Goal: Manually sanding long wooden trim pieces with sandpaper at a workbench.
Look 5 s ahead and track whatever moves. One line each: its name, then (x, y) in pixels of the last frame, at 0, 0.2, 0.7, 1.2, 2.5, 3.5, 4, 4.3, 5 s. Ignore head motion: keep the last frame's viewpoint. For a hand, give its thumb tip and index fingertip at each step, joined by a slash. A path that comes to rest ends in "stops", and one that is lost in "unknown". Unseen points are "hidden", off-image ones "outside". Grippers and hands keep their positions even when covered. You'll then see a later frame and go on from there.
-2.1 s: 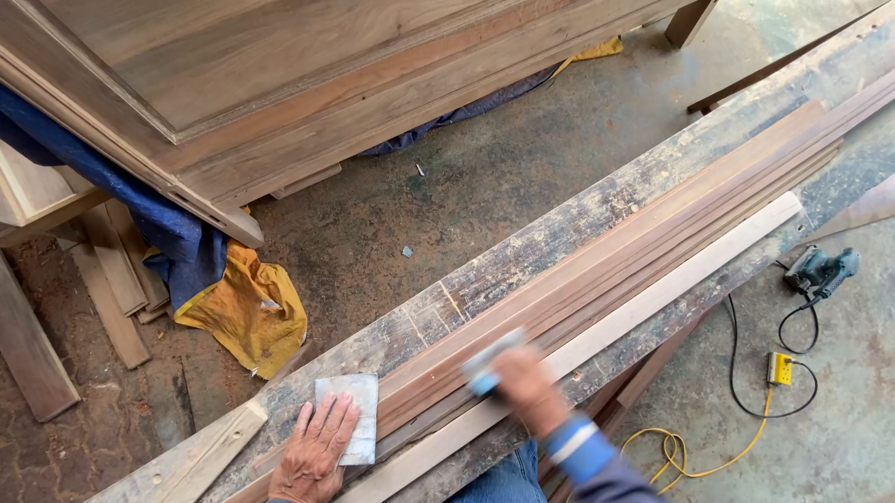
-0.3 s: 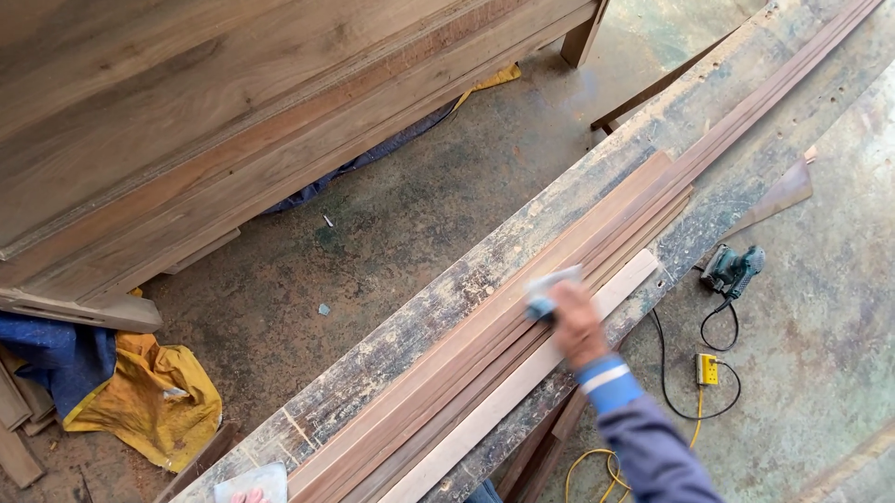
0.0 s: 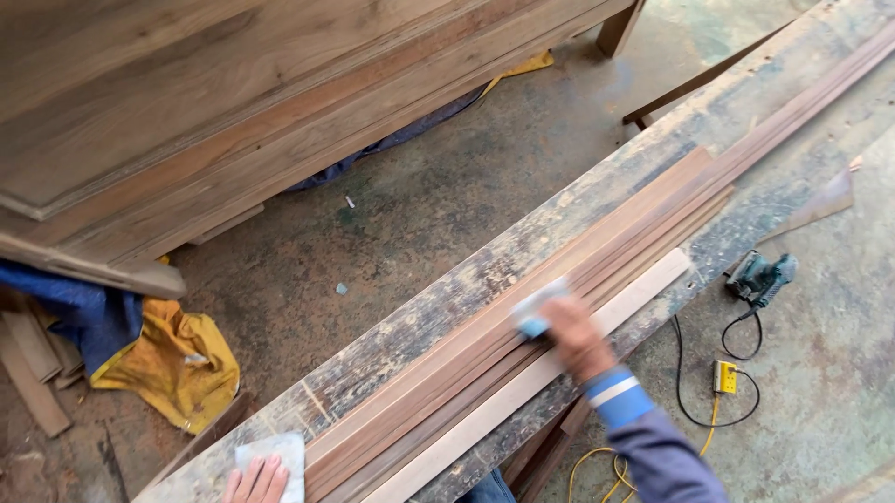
folded blue-grey sandpaper: (537, 307) (512, 327) (409, 407) outside (324, 497) outside outside outside outside
white-grey sandpaper sheet: (274, 468) (290, 470) (305, 447) outside outside outside outside outside outside
long grooved reddish wooden trim: (587, 272) (561, 279) (388, 409) (310, 479) outside outside outside outside outside
left hand: (284, 476)/(284, 464) (292, 496)/(295, 460) (310, 478)/(311, 432) outside outside outside outside outside outside
right hand: (545, 322)/(539, 318) (497, 344)/(497, 339) (418, 423)/(405, 412) outside outside outside outside outside outside

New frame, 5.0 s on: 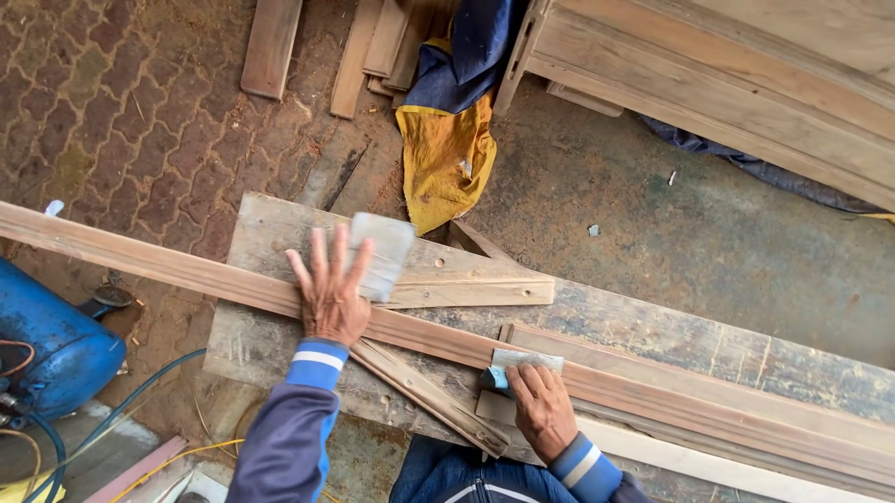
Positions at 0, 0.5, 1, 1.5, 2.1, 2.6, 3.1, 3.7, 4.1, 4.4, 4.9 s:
folded blue-grey sandpaper: (522, 367) (515, 361) (529, 365) (534, 367) (467, 351) (412, 335) (396, 333) (471, 349) (627, 393) (568, 374) (680, 397)
white-grey sandpaper sheet: (379, 256) (388, 257) (384, 255) (381, 253) (381, 252) (380, 250) (379, 251) (375, 249) (373, 251) (369, 246) (505, 298)
long grooved reddish wooden trim: (468, 348) (461, 346) (463, 346) (464, 345) (461, 342) (453, 340) (457, 342) (498, 349) (541, 361) (550, 362) (598, 378)
left hand: (363, 284)/(371, 239) (354, 287)/(374, 237) (354, 286)/(372, 235) (352, 288)/(369, 234) (352, 287)/(368, 234) (350, 284)/(366, 231) (349, 281)/(366, 232) (347, 283)/(366, 231) (345, 281)/(369, 233) (345, 276)/(364, 232) (482, 315)/(493, 276)
right hand: (524, 396)/(508, 367) (515, 384)/(504, 361) (525, 380)/(512, 362) (550, 387)/(526, 364) (474, 372)/(460, 348) (416, 356)/(405, 341) (406, 354)/(395, 338) (491, 374)/(475, 354) (638, 416)/(621, 393) (579, 397)/(562, 376) (684, 413)/(672, 397)

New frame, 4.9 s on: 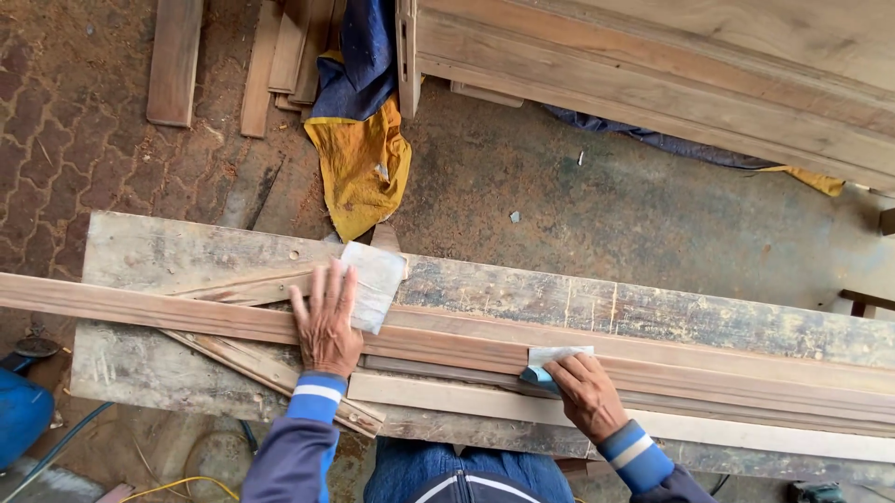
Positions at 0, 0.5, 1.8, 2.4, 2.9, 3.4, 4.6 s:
folded blue-grey sandpaper: (555, 362) (547, 356) (571, 373) (430, 347) (433, 335) (467, 335) (569, 359)
white-grey sandpaper sheet: (371, 285) (368, 278) (371, 285) (263, 262) (260, 259) (258, 255) (482, 284)
long grooved reddish wooden trim: (468, 352) (480, 347) (441, 345) (389, 343) (420, 339) (491, 336) (614, 360)
left hand: (354, 305)/(349, 264) (347, 314)/(355, 262) (333, 310)/(349, 256) (231, 290)/(253, 242) (231, 285)/(252, 239) (232, 286)/(250, 239) (452, 312)/(477, 263)
right hand: (560, 377)/(548, 363) (556, 371)/(540, 355) (575, 391)/(565, 374) (444, 368)/(424, 349) (441, 354)/(431, 335) (471, 351)/(464, 333) (563, 383)/(560, 371)

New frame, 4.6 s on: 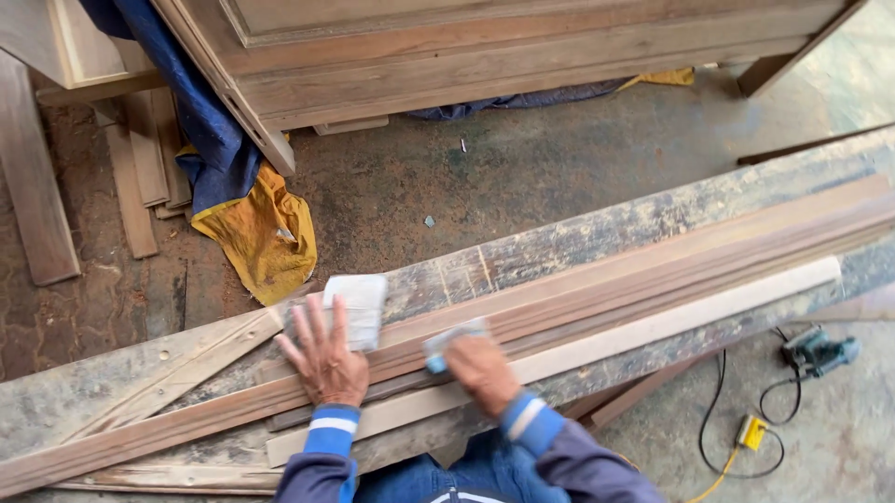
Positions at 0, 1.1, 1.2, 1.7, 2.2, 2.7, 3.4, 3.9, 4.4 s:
folded blue-grey sandpaper: (454, 342) (592, 299) (655, 283) (629, 288) (564, 308) (490, 337) (530, 330) (539, 332) (574, 310)
white-grey sandpaper sheet: (354, 310) (347, 316) (346, 315) (344, 313) (343, 314) (343, 319) (342, 322) (341, 320) (329, 320)
long grooved reddish wooden trim: (496, 324) (545, 315) (547, 313) (553, 308) (522, 322) (466, 344) (445, 353) (450, 348) (502, 325)
left hand: (340, 348)/(334, 294) (342, 347)/(336, 304) (340, 347)/(336, 303) (339, 349)/(334, 303) (336, 346)/(331, 305) (330, 358)/(327, 308) (330, 361)/(322, 311) (328, 359)/(320, 310) (320, 355)/(314, 310)
right hand: (458, 367)/(449, 357) (607, 308)/(587, 302) (662, 292)/(647, 284) (638, 298)/(624, 290) (582, 318)/(562, 309) (509, 349)/(487, 338) (537, 344)/(516, 336) (540, 343)/(523, 336) (589, 319)/(570, 311)

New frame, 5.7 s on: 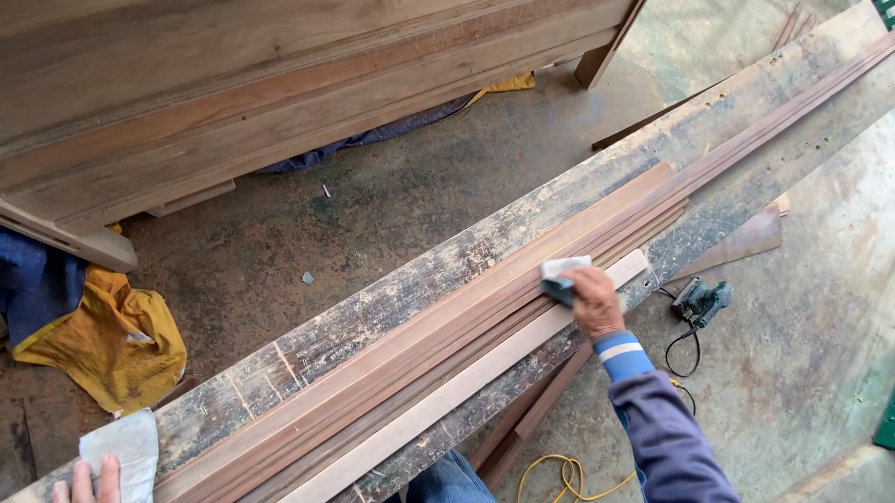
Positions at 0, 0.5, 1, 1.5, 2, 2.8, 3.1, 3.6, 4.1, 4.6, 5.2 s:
folded blue-grey sandpaper: (564, 277) (484, 315) (558, 266) (570, 248) (606, 226) (565, 262) (551, 276) (537, 284) (551, 273) (566, 261) (622, 220)
white-grey sandpaper sheet: hidden (273, 385) (380, 336) (388, 326) (392, 320) (391, 326) (390, 328) (394, 323) stops
long grooved reddish wooden trim: hidden (575, 264) (653, 207) (659, 200) (658, 195) (660, 193) (664, 196) stops
right hand: (554, 290)/(552, 278) (483, 311)/(484, 309) (562, 274)/(575, 253) (576, 260)/(575, 241) (601, 233)/(599, 231) (570, 267)/(574, 261) (564, 276)/(567, 274) (553, 285)/(552, 278) (565, 273)/(564, 268) (580, 265)/(578, 257) (618, 239)/(614, 229)

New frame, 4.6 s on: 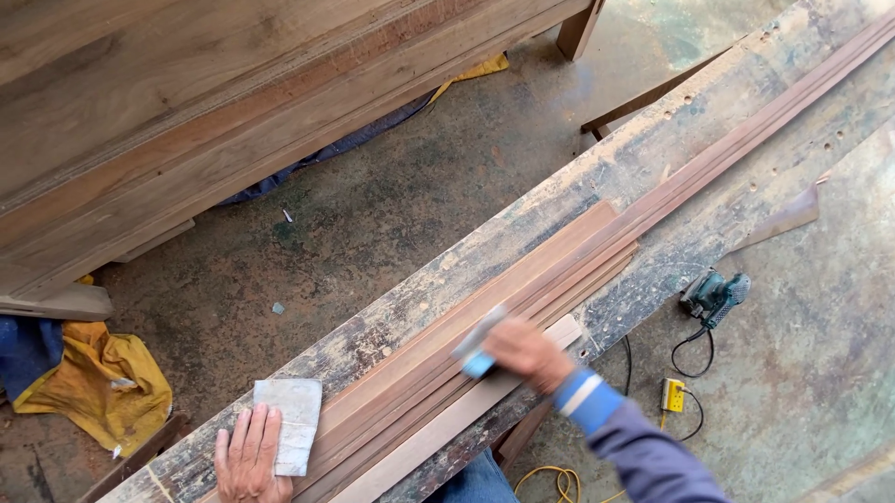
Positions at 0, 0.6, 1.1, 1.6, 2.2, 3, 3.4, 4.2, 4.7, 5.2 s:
folded blue-grey sandpaper: (480, 342) (545, 289) (539, 286) (550, 286) (562, 280) (563, 280) (455, 359) (372, 422) (400, 402) (475, 358)
white-grey sandpaper sheet: (288, 425) (289, 426) (292, 423) (293, 425) (531, 322) (364, 446) (294, 495) outside outside outside
long grooved reddish wooden trim: (601, 246) (603, 247) (606, 239) (605, 239) (630, 234) (617, 242) (563, 269) (505, 322) (535, 306) (568, 284)
left hand: (278, 450)/(272, 413) (279, 448)/(273, 411) (280, 451)/(275, 411) (290, 451)/(279, 413) (511, 354)/(540, 319) (363, 478)/(381, 439) outside/(309, 495) outside outside outside
right hand: (498, 344)/(492, 339) (542, 311)/(535, 302) (531, 302)/(534, 304) (540, 302)/(539, 295) (577, 291)/(567, 274) (557, 297)/(551, 286) (473, 363)/(466, 358) (390, 416)/(388, 419) (420, 400)/(413, 399) (496, 368)/(486, 358)

